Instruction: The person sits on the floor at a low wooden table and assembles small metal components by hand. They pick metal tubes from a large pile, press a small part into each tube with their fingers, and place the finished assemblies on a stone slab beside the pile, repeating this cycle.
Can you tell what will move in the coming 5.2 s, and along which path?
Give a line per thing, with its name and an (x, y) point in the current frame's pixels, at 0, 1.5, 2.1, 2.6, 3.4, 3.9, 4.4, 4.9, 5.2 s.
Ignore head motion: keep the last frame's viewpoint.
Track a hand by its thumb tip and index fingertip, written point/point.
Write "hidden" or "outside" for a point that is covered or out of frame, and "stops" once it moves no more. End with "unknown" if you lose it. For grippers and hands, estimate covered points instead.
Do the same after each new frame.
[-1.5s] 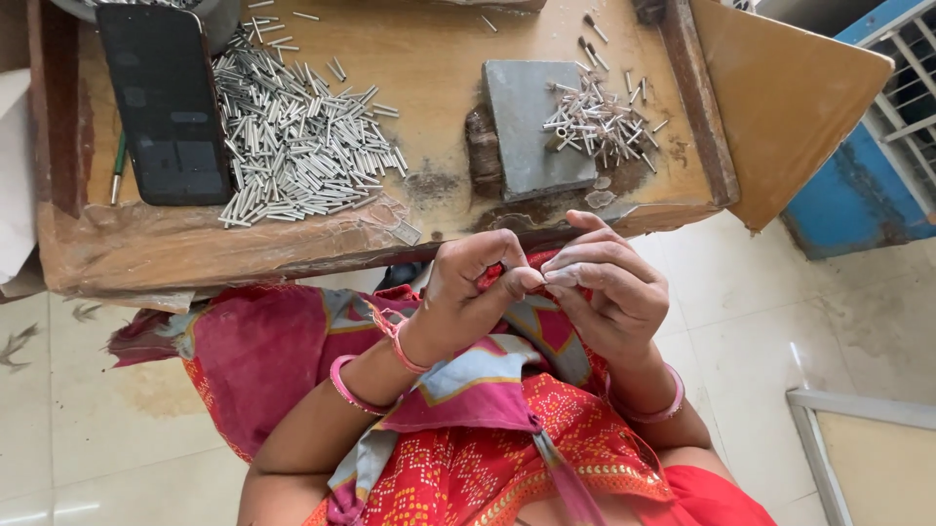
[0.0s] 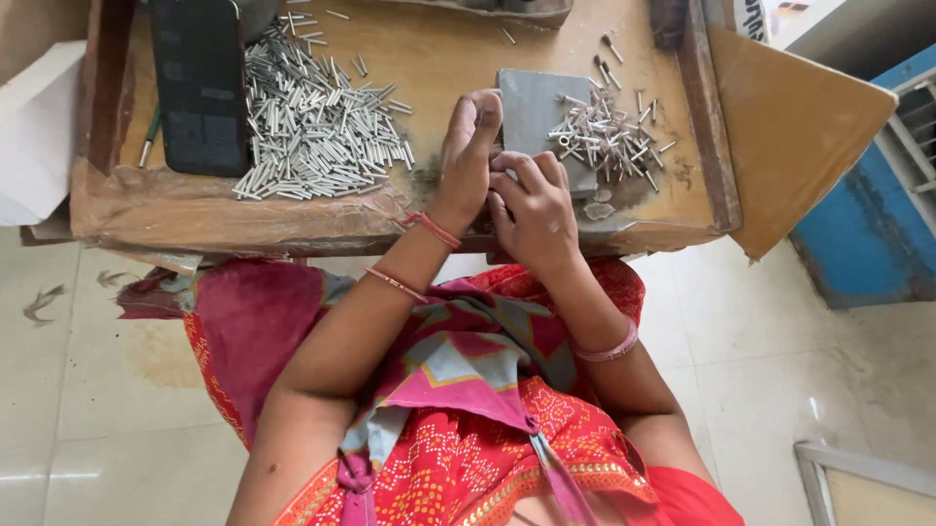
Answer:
small tuft of brown bristles: hidden (526, 217) (537, 244) (542, 245) (540, 234) (533, 258) hidden hidden hidden
left hand: (498, 108)/(496, 108) (515, 227)/(528, 198) (531, 238)/(527, 237) (393, 171)/(412, 151) (522, 237)/(530, 224) (522, 259)/(536, 246) (529, 256)/(522, 246) stops
right hand: (495, 196)/(491, 177) (536, 216)/(533, 215) (534, 252)/(551, 231) (544, 246)/(550, 236) (552, 235)/(541, 236) (554, 262)/(545, 242) (559, 257)/(563, 250) (555, 257)/(557, 251) (551, 256)/(555, 249)

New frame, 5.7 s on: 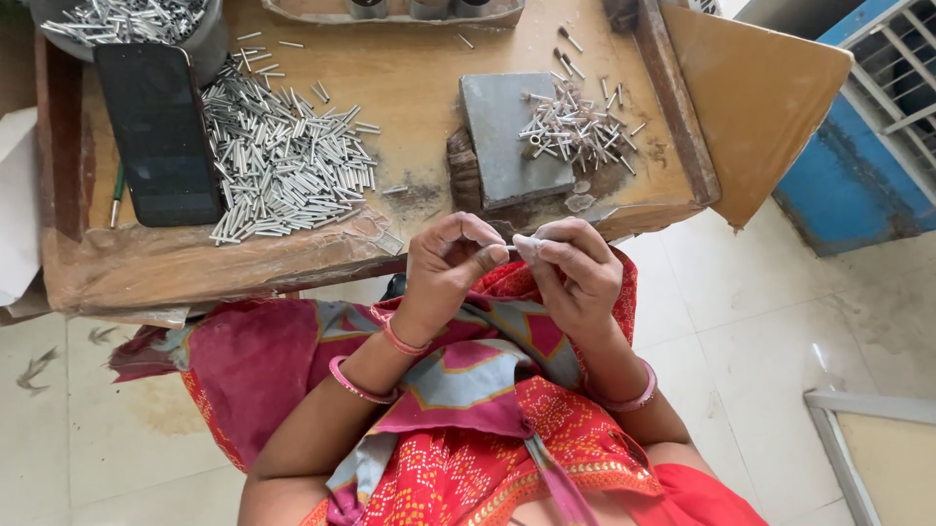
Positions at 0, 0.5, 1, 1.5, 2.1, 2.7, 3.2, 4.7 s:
small silver metal tube: (510, 247) (513, 250) (514, 255) (515, 259) (520, 266) (518, 276) (524, 284) (522, 289)
left hand: (501, 253)/(493, 247) (505, 250)/(495, 253) (504, 255)/(491, 258) (511, 260)/(494, 263) (510, 264)/(496, 269) (516, 276)/(497, 272) (519, 278)/(499, 281) (521, 293)/(498, 287)
right hand: (526, 250)/(528, 232) (523, 248)/(528, 239) (522, 255)/(531, 250) (520, 261)/(533, 249) (525, 266)/(537, 262) (524, 276)/(533, 270) (523, 283)/(536, 278) (527, 291)/(532, 282)

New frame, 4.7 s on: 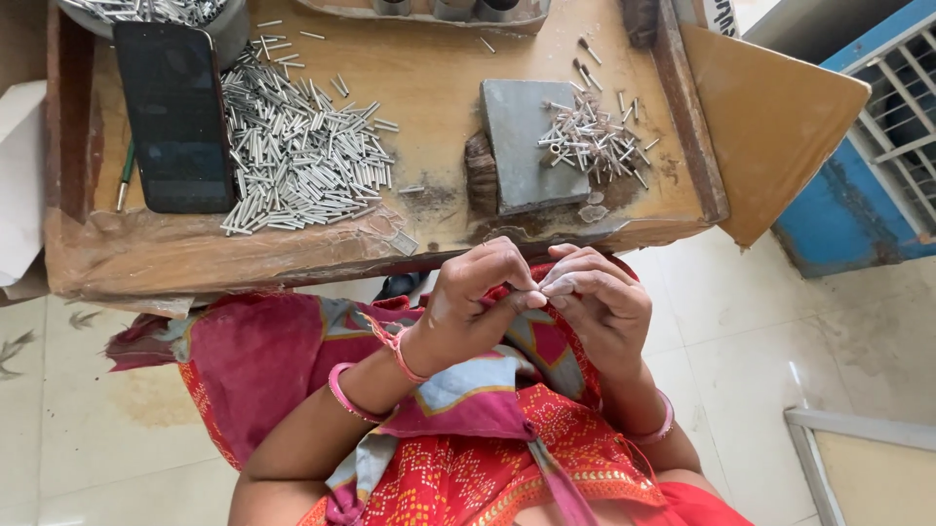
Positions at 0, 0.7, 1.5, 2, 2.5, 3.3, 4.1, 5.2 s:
small silver metal tube: (543, 294) (535, 286) (528, 275) hidden hidden hidden hidden hidden
left hand: (542, 297)/(519, 290) (536, 288)/(521, 289) (525, 277)/(511, 279) (529, 271)/(517, 282) (527, 262)/(527, 281) (525, 265)/(522, 282) (529, 268)/(529, 286) (532, 273)/(531, 289)
right hand: (546, 295)/(552, 287) (540, 283)/(542, 282) (530, 289)/(540, 271) (540, 277)/(545, 273) (533, 270)/(534, 264) (530, 271)/(528, 266) (532, 278)/(535, 271) (533, 286)/(537, 270)

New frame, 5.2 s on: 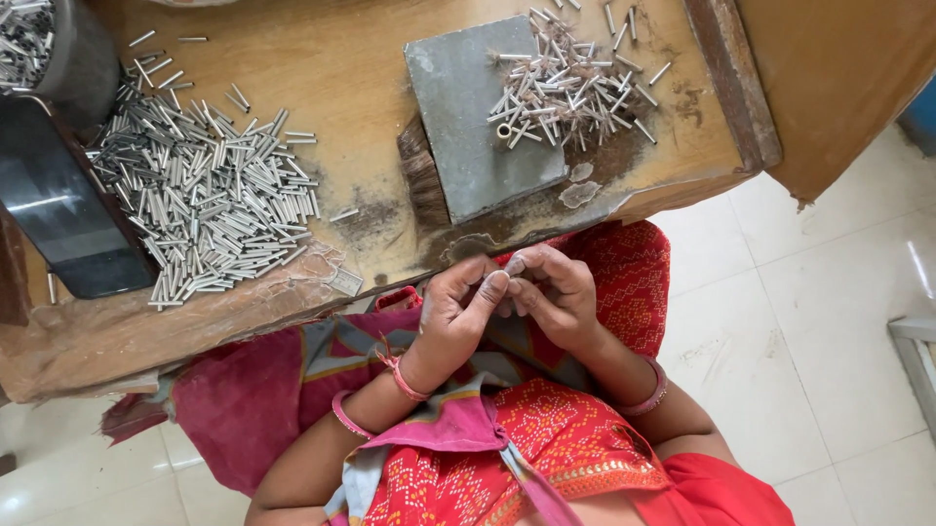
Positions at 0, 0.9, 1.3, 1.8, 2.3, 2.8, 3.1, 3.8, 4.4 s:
small silver metal tube: hidden (503, 287) (493, 289) (500, 308) (491, 297) (483, 290) (487, 292) (492, 302) (490, 304)
left hand: (503, 277)/(507, 293) (505, 289)/(494, 292) (491, 290)/(480, 296) (497, 309)/(481, 311) (492, 304)/(474, 305) (487, 300)/(472, 305) (489, 299)/(471, 304) (492, 309)/(475, 309) (493, 312)/(475, 312)
right hand: (513, 284)/(515, 264) (509, 290)/(513, 280) (499, 290)/(502, 282) (519, 305)/(514, 298) (504, 299)/(501, 293) (492, 300)/(492, 295) (502, 293)/(499, 283) (513, 299)/(511, 287) (514, 303)/(511, 289)

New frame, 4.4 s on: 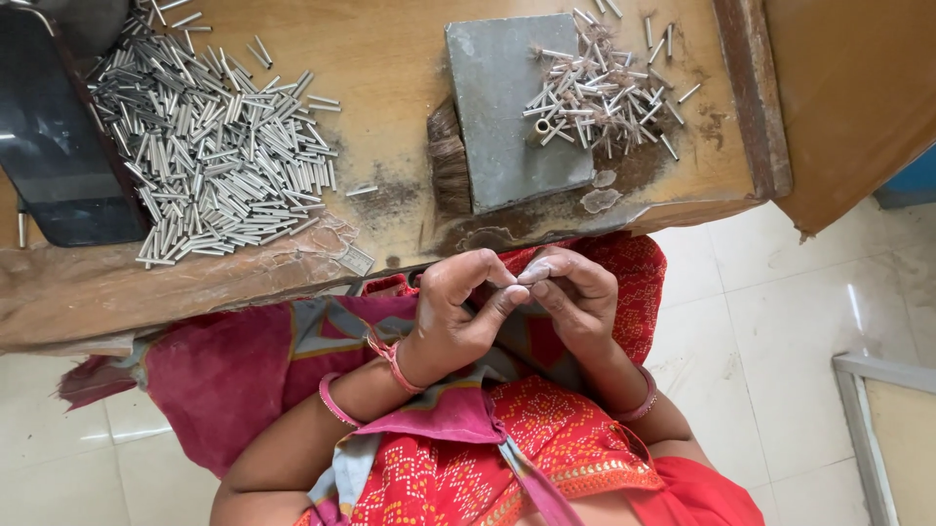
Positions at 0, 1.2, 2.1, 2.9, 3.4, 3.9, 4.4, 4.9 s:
small silver metal tube: (519, 283) (529, 286) (534, 290) (522, 273) (564, 264) (523, 219) (483, 162) hidden
left hand: (525, 291)/(506, 290) (537, 292)/(517, 291) (539, 293)/(521, 292) (525, 276)/(515, 282) (500, 264)/(487, 261) (471, 222)/(467, 189) (439, 205)/(443, 173) (430, 179)/(439, 155)
right hand: (540, 285)/(540, 271) (546, 281)/(547, 273) (546, 284)/(541, 282) (526, 281)/(529, 269) (552, 258)/(556, 251) (530, 222)/(529, 214) (507, 154)/(508, 148) (467, 176)/(466, 161)

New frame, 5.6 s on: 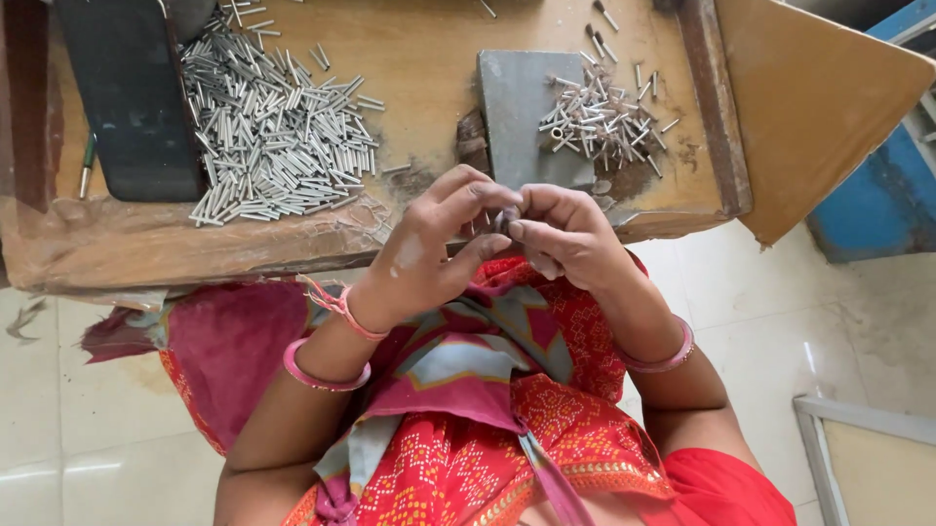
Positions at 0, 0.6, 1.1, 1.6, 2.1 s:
small tuft of brown bristles: (505, 222) (502, 240) (500, 234) (508, 213) (510, 249)
left hand: (489, 239)/(498, 193) (491, 232)/(485, 236) (389, 176)/(398, 158) (488, 228)/(496, 214) (500, 258)/(514, 233)
right hand: (517, 223)/(514, 222) (497, 247)/(507, 237) (502, 229)/(503, 223) (522, 215)/(513, 212) (536, 239)/(526, 223)

